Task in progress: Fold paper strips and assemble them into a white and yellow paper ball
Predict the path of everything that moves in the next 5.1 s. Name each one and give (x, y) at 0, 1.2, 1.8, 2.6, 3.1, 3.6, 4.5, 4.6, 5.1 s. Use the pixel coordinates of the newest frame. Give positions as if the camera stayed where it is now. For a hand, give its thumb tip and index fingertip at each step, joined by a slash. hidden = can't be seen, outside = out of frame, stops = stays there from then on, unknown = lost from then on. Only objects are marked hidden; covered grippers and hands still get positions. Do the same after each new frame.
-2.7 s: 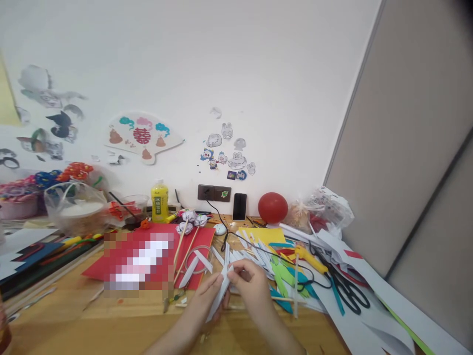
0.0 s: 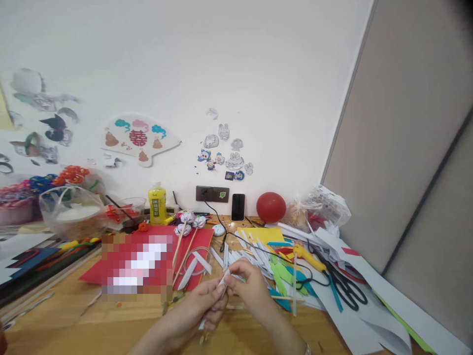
bundle of folded paper strips: (220, 288) (199, 268) (198, 266) (200, 266) (201, 269) (199, 269) (197, 269) (200, 270) (213, 282)
yellow paper strip: hidden hidden hidden hidden hidden (245, 245) (214, 265) (218, 268) (219, 270)
left hand: (228, 284)/(228, 296) (216, 267)/(212, 272) stops
right hand: (223, 277)/(224, 277) (231, 271)/(226, 276) (286, 255)/(284, 259) (292, 243)/(284, 237) (273, 252)/(269, 254) (260, 254)/(255, 255) (233, 285)/(221, 277) (230, 287)/(222, 279) (227, 279)/(221, 281)

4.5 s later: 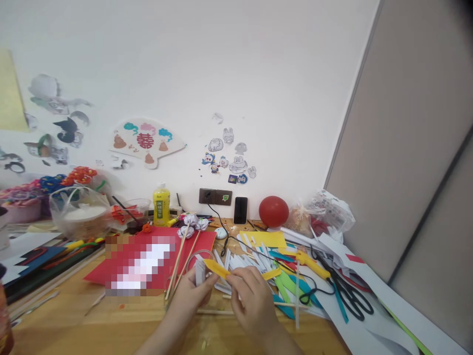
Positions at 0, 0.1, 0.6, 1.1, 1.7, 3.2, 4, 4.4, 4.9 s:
bundle of folded paper strips: (200, 272) (203, 273) (216, 286) (211, 280) (210, 279) (214, 285) (214, 285) (199, 267) (202, 268)
yellow paper strip: hidden hidden hidden (283, 251) (267, 246) (230, 280) (225, 282) hidden hidden
left hand: (220, 272)/(211, 278) (223, 275)/(214, 282) (229, 292)/(227, 296) (225, 282)/(223, 287) (227, 279)/(225, 281) (232, 287)/(231, 289) (234, 288)/(226, 297) (217, 266)/(209, 277) (220, 269)/(211, 279)
right hand: (236, 290)/(224, 281) (233, 291)/(224, 283) (230, 284)/(224, 285) (282, 245)/(283, 241) (269, 248)/(263, 241) (239, 284)/(231, 281) (233, 290)/(225, 282) (263, 268)/(256, 266) (257, 267)/(247, 263)

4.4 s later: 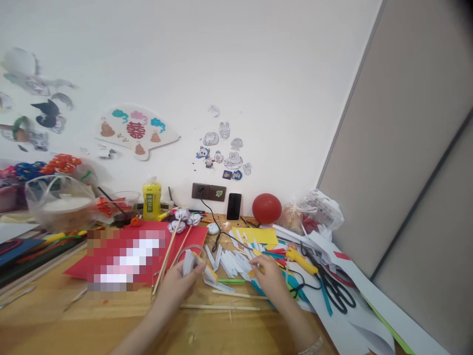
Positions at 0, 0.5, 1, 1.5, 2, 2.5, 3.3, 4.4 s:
bundle of folded paper strips: (188, 262) (191, 264) (193, 266) (194, 268) (197, 270) (197, 271) (194, 270) (180, 256)
white paper strip: hidden hidden hidden (240, 259) (214, 268) (215, 269) hidden hidden
left hand: (207, 261)/(199, 273) (211, 265)/(201, 274) (210, 265)/(202, 276) (211, 267)/(204, 277) (214, 270)/(210, 277) (216, 272)/(210, 279) (213, 269)/(204, 281) (200, 253)/(194, 265)
right hand: (253, 263)/(246, 261) (248, 263)/(237, 259) (250, 261)/(244, 256) (244, 266)/(241, 271) (224, 276)/(218, 272) (223, 276)/(216, 275) (232, 276)/(222, 276) (229, 269)/(226, 259)

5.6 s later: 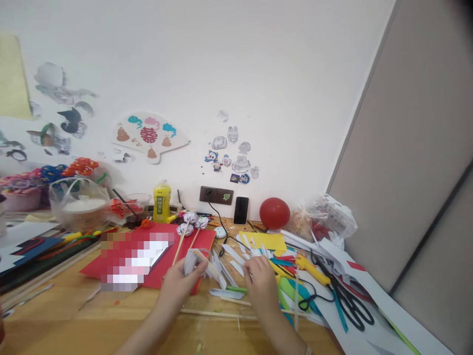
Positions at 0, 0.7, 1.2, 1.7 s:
bundle of folded paper strips: (191, 261) (199, 269) (196, 267) (193, 268)
white paper strip: (238, 267) (217, 274) (216, 277) (218, 278)
left hand: (209, 261)/(203, 269) (218, 270)/(209, 281) (216, 266)/(208, 248) (214, 262)/(207, 256)
right hand: (248, 267)/(242, 270) (228, 286)/(218, 281) (222, 287)/(218, 280) (224, 284)/(215, 278)

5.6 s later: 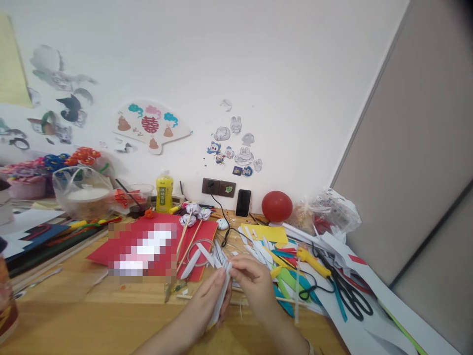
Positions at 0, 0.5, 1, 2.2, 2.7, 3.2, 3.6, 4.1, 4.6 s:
bundle of folded paper strips: (221, 289) (224, 274) (222, 275) (223, 269) (225, 272) (222, 279) (226, 274) (228, 273) (229, 269)
left hand: (229, 270)/(232, 292) (228, 269)/(234, 279) unknown

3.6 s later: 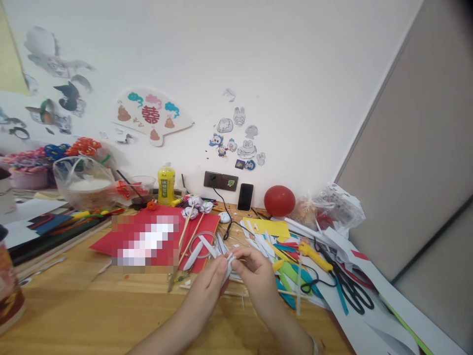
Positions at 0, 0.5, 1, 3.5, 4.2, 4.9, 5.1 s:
bundle of folded paper strips: (228, 266) (231, 266) (232, 261) (233, 266) (233, 266) (204, 237) (204, 234)
left hand: (229, 260)/(239, 263) (232, 261)/(237, 275) (239, 270)/(242, 278) (232, 277)/(237, 267) (227, 275)/(234, 276) (202, 242)/(205, 252) (201, 241)/(205, 249)
right hand: (232, 262)/(233, 260) (236, 257)/(231, 257) (240, 257)/(232, 253) (237, 254)/(229, 257) (239, 254)/(232, 261) (241, 225)/(243, 222) (242, 215)/(245, 212)

